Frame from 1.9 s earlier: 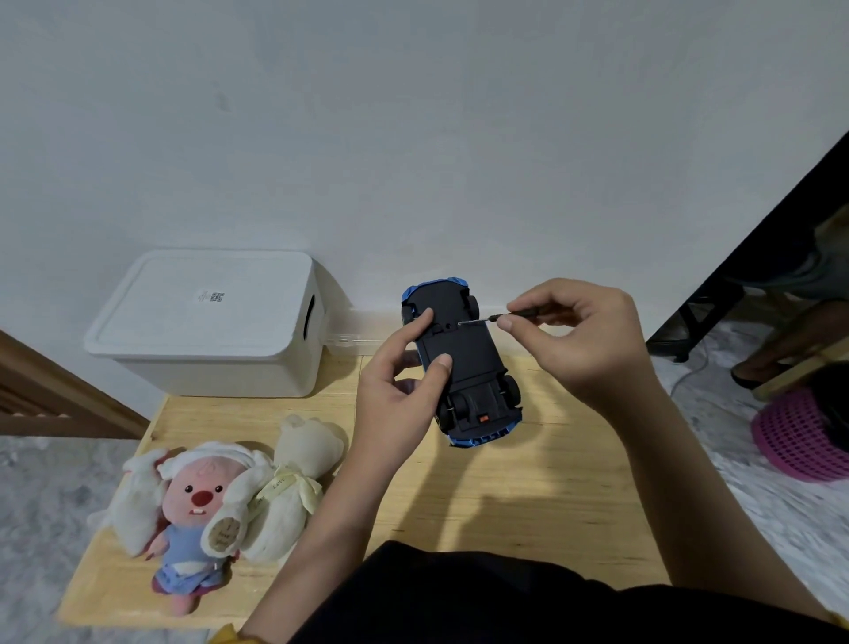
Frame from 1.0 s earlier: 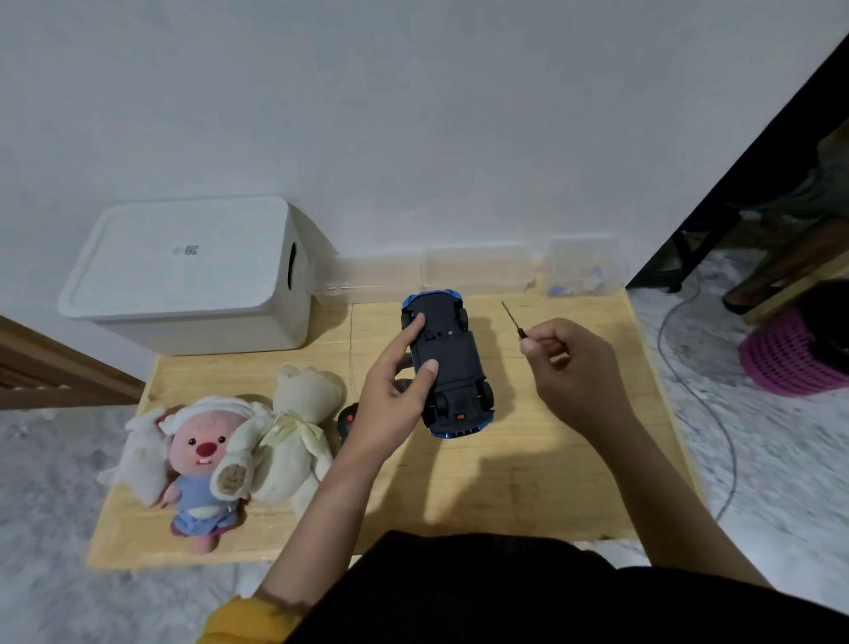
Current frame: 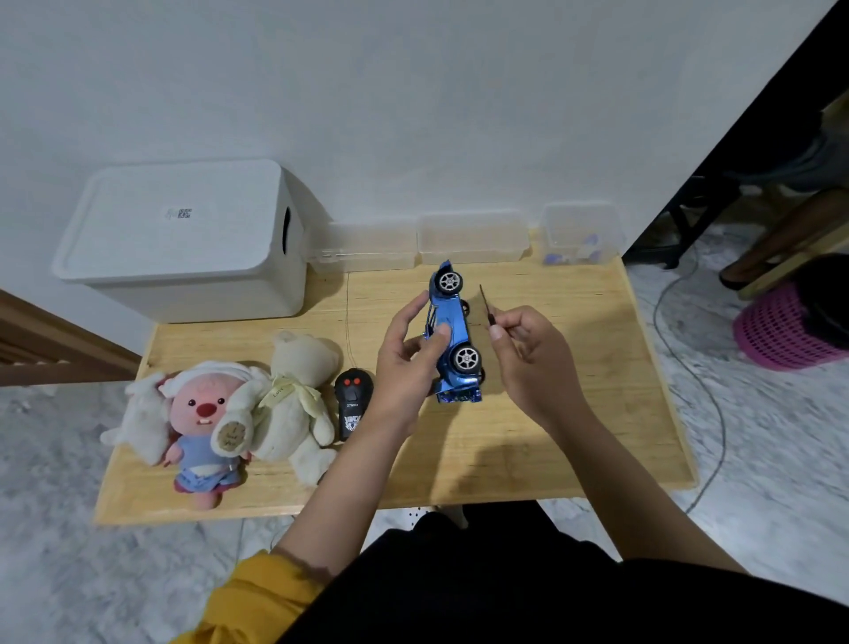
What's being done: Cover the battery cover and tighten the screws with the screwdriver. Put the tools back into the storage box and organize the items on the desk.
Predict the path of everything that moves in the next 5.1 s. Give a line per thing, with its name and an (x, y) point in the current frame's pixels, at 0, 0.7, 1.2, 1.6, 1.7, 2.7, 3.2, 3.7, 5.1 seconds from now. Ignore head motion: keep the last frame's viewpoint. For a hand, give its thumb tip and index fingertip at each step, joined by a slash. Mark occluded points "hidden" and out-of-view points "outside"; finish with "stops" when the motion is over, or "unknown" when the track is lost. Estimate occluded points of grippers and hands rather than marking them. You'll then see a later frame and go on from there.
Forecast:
blue toy car: (452, 333) (453, 361) stops
small screwdriver: (491, 317) (488, 315) (412, 247) (397, 237) (396, 231) (384, 235) stops
clear plastic tool box: (362, 246) (362, 246) (362, 246) (361, 222) (359, 220) (356, 220) (364, 230) (366, 227) hidden
white bin lid with QR sticker: (172, 218) (172, 218) (172, 218) (172, 218) (172, 218) (172, 218) (172, 218) (172, 218) (350, 232)
left hand: (450, 328)/(433, 295) (480, 346)/(426, 315) (376, 272)/(343, 238) (352, 251)/(334, 208) (366, 237)/(334, 209) (365, 256)/(328, 212) (358, 253)/(346, 244) (370, 277)/(340, 236) (287, 263)/(254, 232)
right hand: (490, 327)/(486, 329) (486, 322)/(489, 326) (411, 247)/(412, 247) (394, 231)/(394, 232) (393, 225)/(393, 226) (394, 221)/(394, 218) (412, 265)/(396, 252) (408, 258)/(393, 244) (370, 259)/(427, 210)

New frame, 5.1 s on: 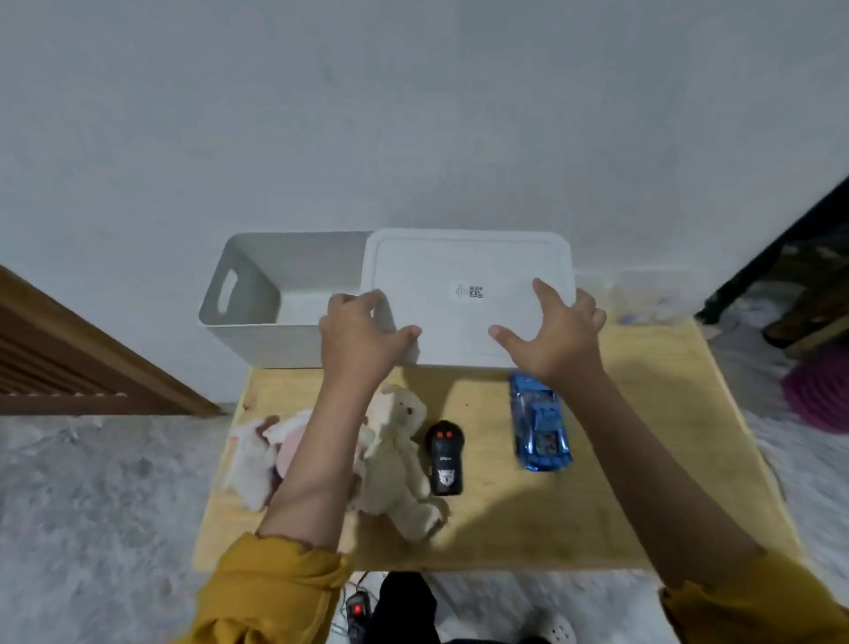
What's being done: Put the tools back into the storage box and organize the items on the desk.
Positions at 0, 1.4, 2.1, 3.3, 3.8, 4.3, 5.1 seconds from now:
white bin lid with QR sticker: (468, 296) (691, 472) stops
pink plush in blue dress: (291, 447) (291, 447) (327, 433) (307, 296) stops
cream teddy bear: (391, 461) (391, 461) (397, 399) (354, 285) stops
small white plush: (249, 463) (249, 463) (249, 463) (249, 463) (254, 441) (262, 344) (265, 293)
black remote control: (446, 457) (446, 457) (446, 457) (446, 457) (445, 454) (434, 383) (343, 313)
left hand: (418, 325)/(383, 294) (374, 437)/(352, 390) (321, 433)/(332, 368) (279, 312)/(268, 285) (281, 453)/(265, 430) (287, 371)/(253, 333) (278, 291)/(269, 287)
right hand: (493, 323)/(542, 279) (440, 423)/(449, 375) (394, 356)/(396, 313) (384, 339)/(392, 317) (436, 466)/(446, 420) (419, 400)/(438, 361) (342, 299)/(340, 290)

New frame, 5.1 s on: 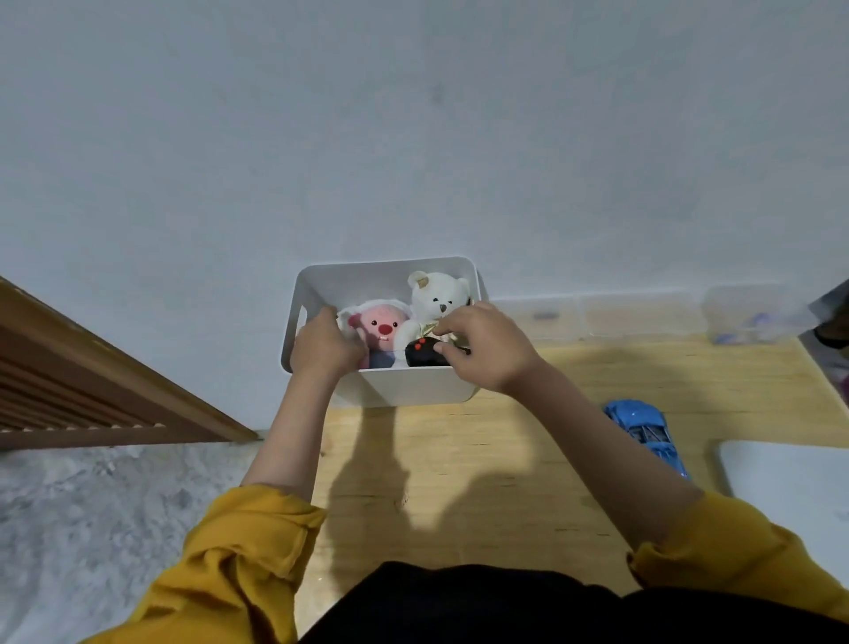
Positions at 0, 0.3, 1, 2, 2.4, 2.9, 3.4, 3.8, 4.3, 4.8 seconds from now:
white bin lid with QR sticker: (796, 502) (796, 502) (822, 519) (595, 358) (410, 321) (386, 316) (387, 315) (387, 311) (388, 317) (388, 323)
left hand: (357, 328)/(344, 324) (394, 348)/(368, 326) (847, 536)/(808, 482) (589, 382)/(529, 361) (377, 335)/(331, 325) (345, 321)/(310, 315) (345, 327)/(303, 307) (347, 324)/(305, 310) (349, 326)/(304, 306) (347, 333)/(302, 313)
right hand: (438, 339)/(432, 328) (488, 370)/(480, 358) outside (690, 387)/(704, 332) (463, 338)/(483, 293) (420, 324)/(443, 295) (423, 330)/(445, 289) (424, 325)/(442, 283) (425, 335)/(447, 300) (426, 344)/(446, 312)

